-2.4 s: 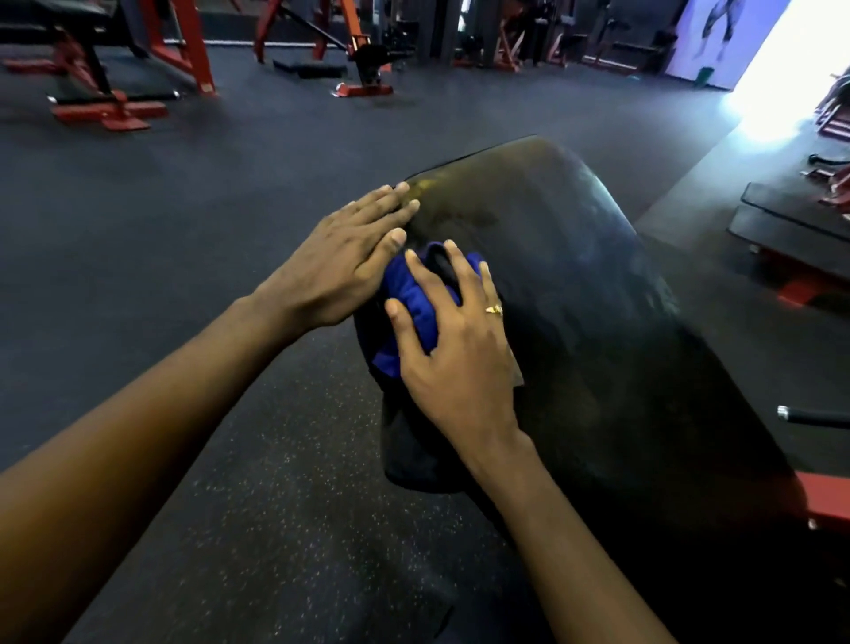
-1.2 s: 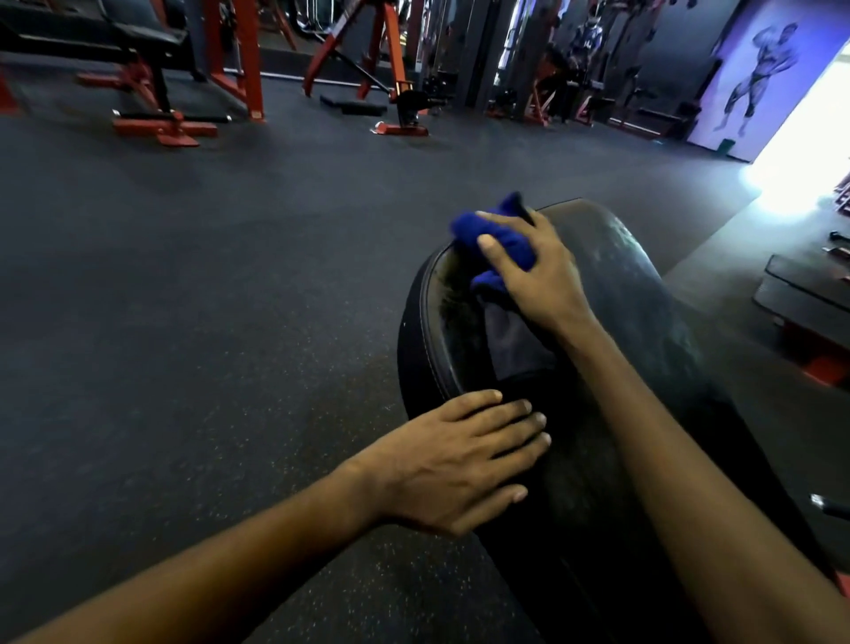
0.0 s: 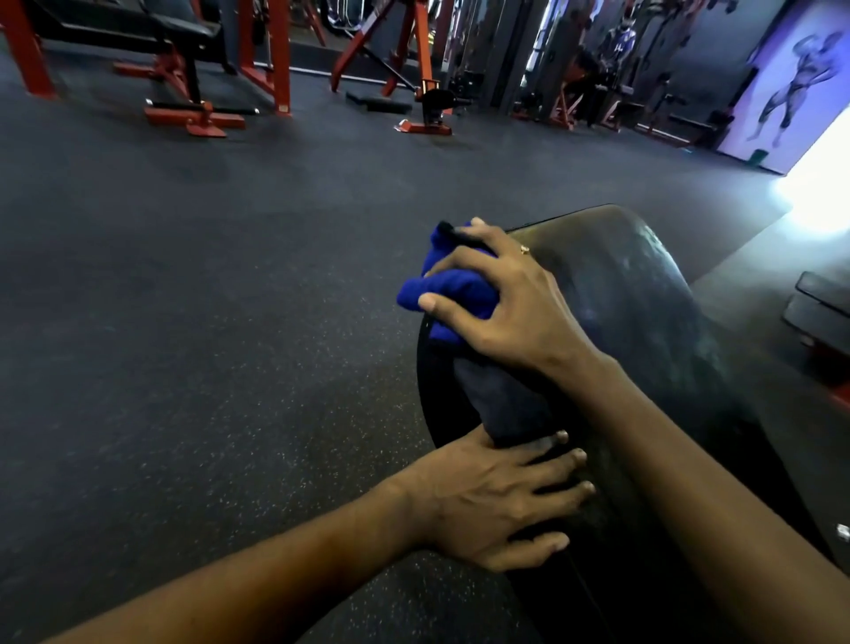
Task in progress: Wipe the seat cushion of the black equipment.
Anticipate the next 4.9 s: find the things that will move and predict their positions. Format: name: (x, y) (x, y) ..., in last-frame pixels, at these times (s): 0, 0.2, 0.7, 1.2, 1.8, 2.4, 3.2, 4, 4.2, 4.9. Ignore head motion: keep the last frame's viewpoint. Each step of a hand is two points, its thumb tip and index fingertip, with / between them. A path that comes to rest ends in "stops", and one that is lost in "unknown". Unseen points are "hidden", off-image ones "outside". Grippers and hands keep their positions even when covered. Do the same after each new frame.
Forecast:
blue and gray cleaning cloth: (462, 305) (507, 248) (587, 289) (607, 433) (598, 427) (571, 393) (619, 400) (639, 382) (655, 404) (632, 387)
left hand: (553, 520)/(569, 466) (556, 522)/(573, 468) (557, 524)/(575, 469) (512, 363)/(519, 310) (510, 360)/(519, 309) (518, 360)/(522, 308) (538, 354)/(532, 298) (556, 358)/(546, 294) (566, 345)/(562, 295) (583, 350)/(576, 288)
right hand: (426, 302)/(432, 282) (483, 222)/(490, 213) (583, 269)/(593, 258) (590, 411)/(599, 374) (584, 408)/(592, 369) (562, 369)/(576, 339) (613, 388)/(624, 365) (653, 366)/(678, 363) (677, 411)/(711, 413) (638, 376)/(654, 362)

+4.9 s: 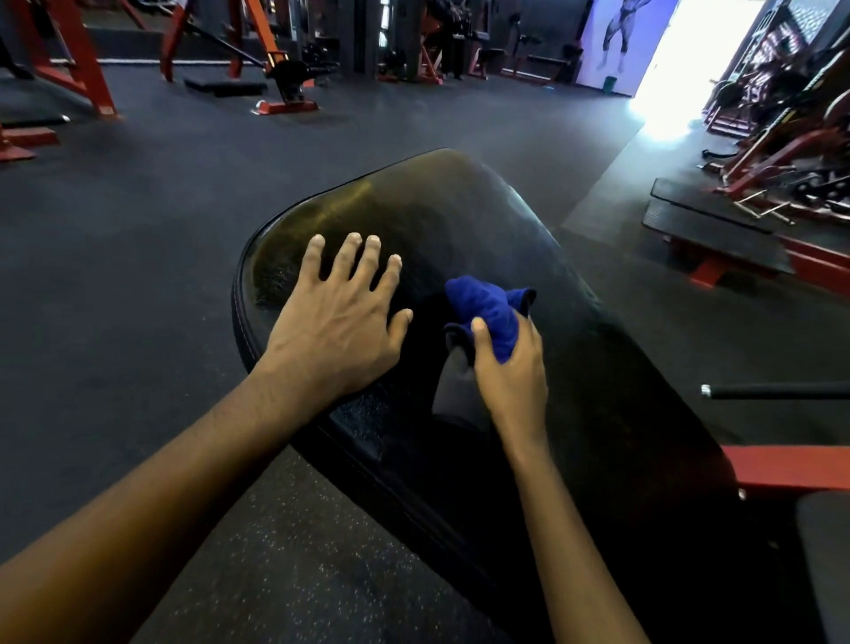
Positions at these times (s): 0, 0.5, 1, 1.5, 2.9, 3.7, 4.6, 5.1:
blue and gray cleaning cloth: (481, 325) (471, 319) (443, 304) (353, 226) (303, 292) (304, 243) (526, 406) (539, 389)
left hand: (409, 304)/(394, 242) (409, 306)/(395, 245) (381, 306)/(371, 256) (367, 432)/(378, 377) (446, 501)/(457, 435) (444, 500)/(464, 432) (447, 457)/(446, 390) (464, 359)/(467, 295)
right hand: (480, 313)/(496, 296) (474, 329)/(490, 298) (413, 322)/(447, 277) (328, 242)/(347, 192) (309, 334)/(298, 284) (278, 248)/(282, 203) (502, 399)/(516, 374) (523, 387)/(539, 371)

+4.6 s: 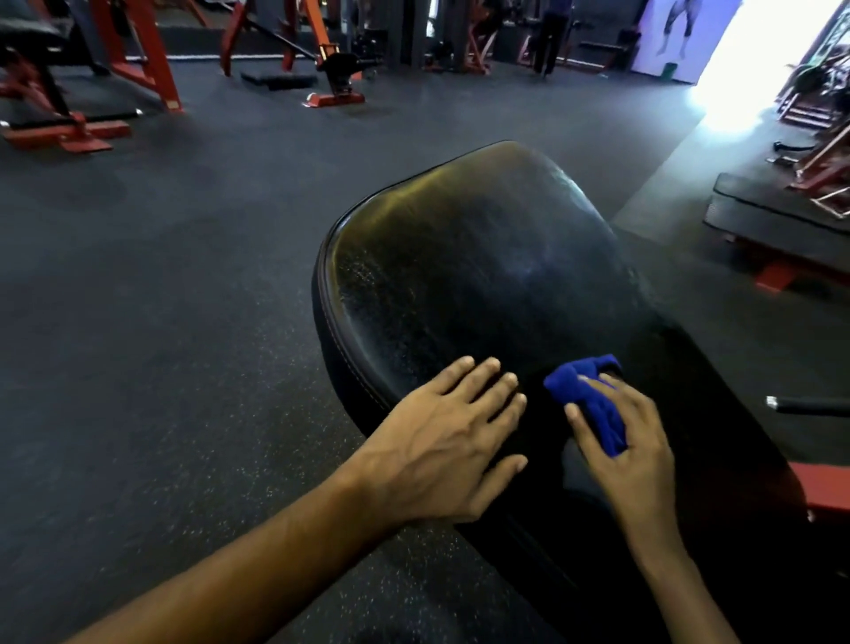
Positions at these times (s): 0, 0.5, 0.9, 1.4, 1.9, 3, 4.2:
blue and gray cleaning cloth: (590, 405) (604, 389) (590, 276) (566, 222) (533, 180) (598, 312) (619, 313)
left hand: (515, 450)/(511, 384) (531, 354)/(534, 289) (538, 350)/(541, 284) (537, 350)/(537, 287) (536, 349)/(538, 286) (536, 354)/(524, 296) (573, 317)/(570, 266)
right hand: (565, 396)/(579, 372) (588, 386)/(603, 371) (589, 265)/(606, 264) (551, 214)/(569, 203) (522, 174)/(540, 161) (566, 329)/(575, 290) (603, 321)/(620, 297)

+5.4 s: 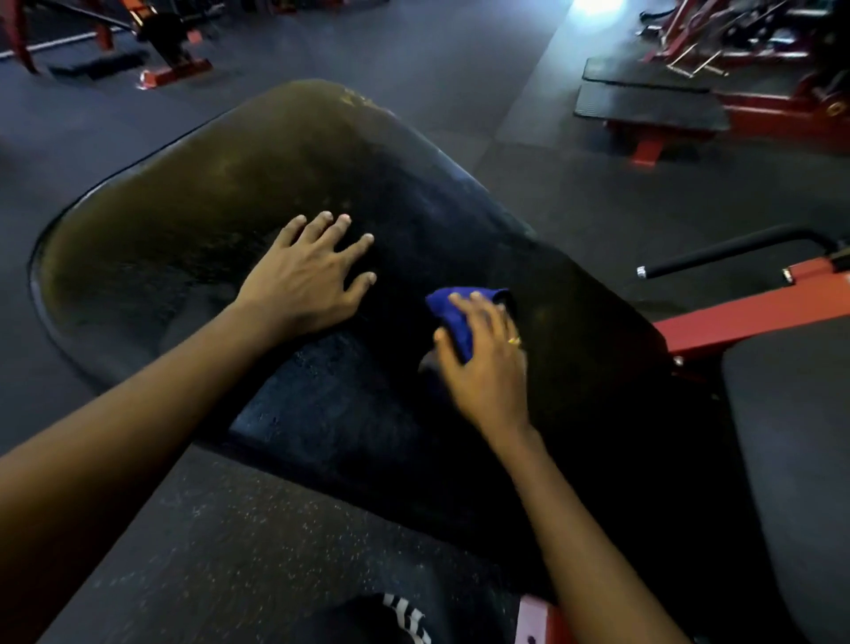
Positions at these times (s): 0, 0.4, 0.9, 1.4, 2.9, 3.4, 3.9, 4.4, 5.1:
blue and gray cleaning cloth: (460, 327) (412, 204) (407, 146) (391, 157) (475, 262) (482, 306) (482, 325) (549, 297) (449, 181)
left hand: (373, 272)/(367, 227) (377, 272)/(370, 225) (378, 269)/(372, 220) (378, 270)/(372, 220) (383, 274)/(372, 218) (414, 267)/(423, 235) (421, 267)/(428, 236) stops
right hand: (456, 321)/(471, 290) (401, 210)/(410, 189) (393, 136)/(404, 130) (383, 168)/(389, 151) (462, 263)/(482, 244) (477, 294)/(498, 278) (456, 327)/(481, 311) (525, 287)/(547, 288) (435, 180)/(449, 167)

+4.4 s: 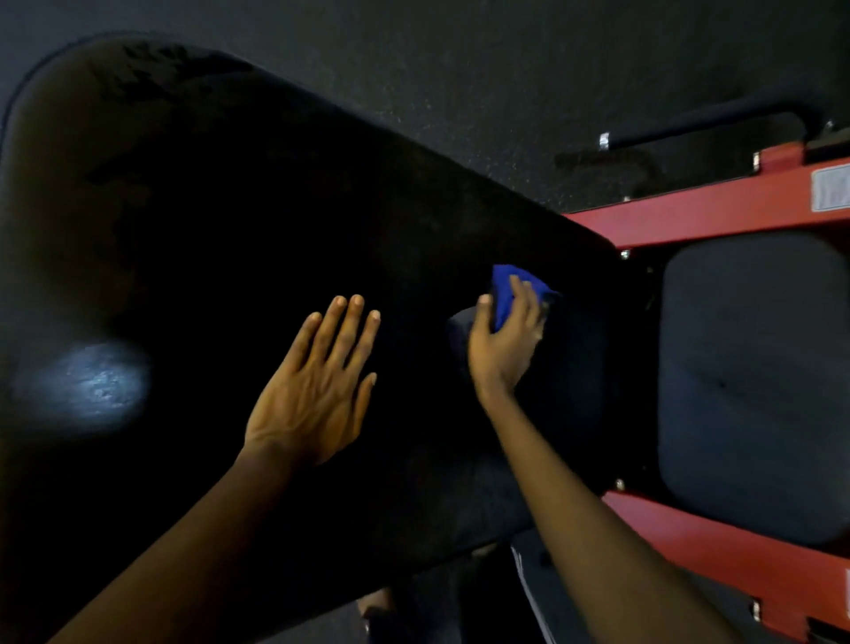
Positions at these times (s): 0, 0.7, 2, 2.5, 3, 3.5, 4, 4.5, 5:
blue and gray cleaning cloth: (506, 303) (363, 183) (117, 108) (26, 177) (73, 147) (341, 314) (375, 302) (396, 334) (377, 272)
left hand: (371, 372)/(363, 306) (372, 371)/(366, 309) (271, 430)/(305, 379) (225, 504)/(241, 424) (221, 503)/(236, 421) (221, 497)/(232, 417) (218, 502)/(232, 419) (232, 446)/(249, 378) (250, 422)/(261, 350)
right hand: (480, 299)/(502, 281) (344, 192)/(356, 150) (76, 113)/(99, 45) (19, 225)/outside (46, 159)/(61, 109) (318, 321)/(337, 280) (360, 325)/(384, 292) (375, 330)/(401, 298) (362, 284)/(380, 240)

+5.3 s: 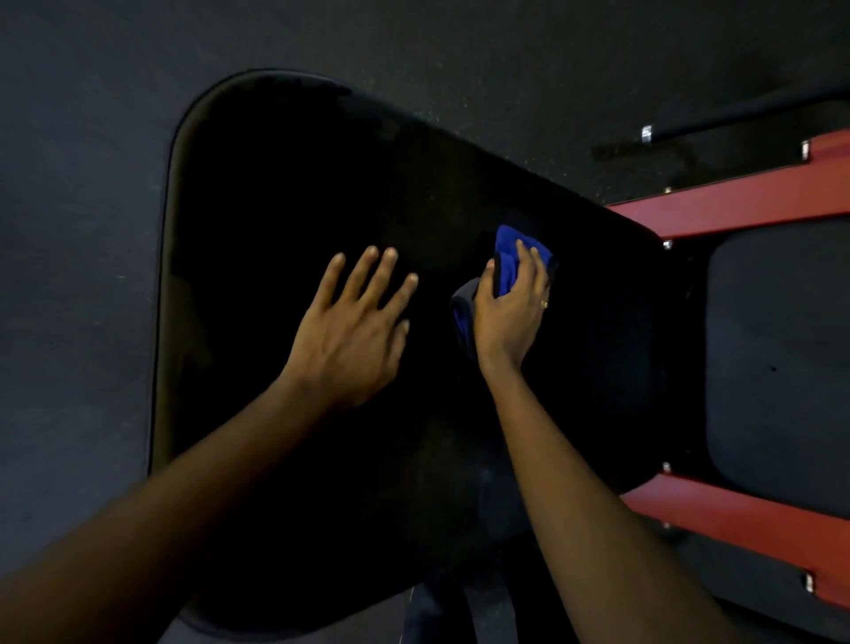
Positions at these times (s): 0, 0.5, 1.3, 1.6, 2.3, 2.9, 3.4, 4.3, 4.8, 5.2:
blue and gray cleaning cloth: (506, 274) (542, 250) (349, 88) (517, 159) (573, 235) (560, 207) (544, 322) (548, 296) (549, 323) (599, 261)
left hand: (401, 319)/(407, 271) (443, 242)/(449, 190) (449, 286)/(450, 259) (463, 280)/(479, 228) (464, 275)/(480, 219) (465, 274)/(483, 223) (467, 278)/(479, 227) (466, 276)/(480, 228) (533, 248)/(543, 207) (542, 249)/(554, 206)
right hand: (492, 265)/(517, 246) (544, 227)/(561, 222) (345, 99)/(345, 57) (509, 136)/(511, 129) (567, 220)/(578, 209) (552, 189)/(569, 179) (532, 320)/(546, 296) (531, 281)/(571, 259) (528, 324)/(566, 295) (596, 235)/(627, 243)

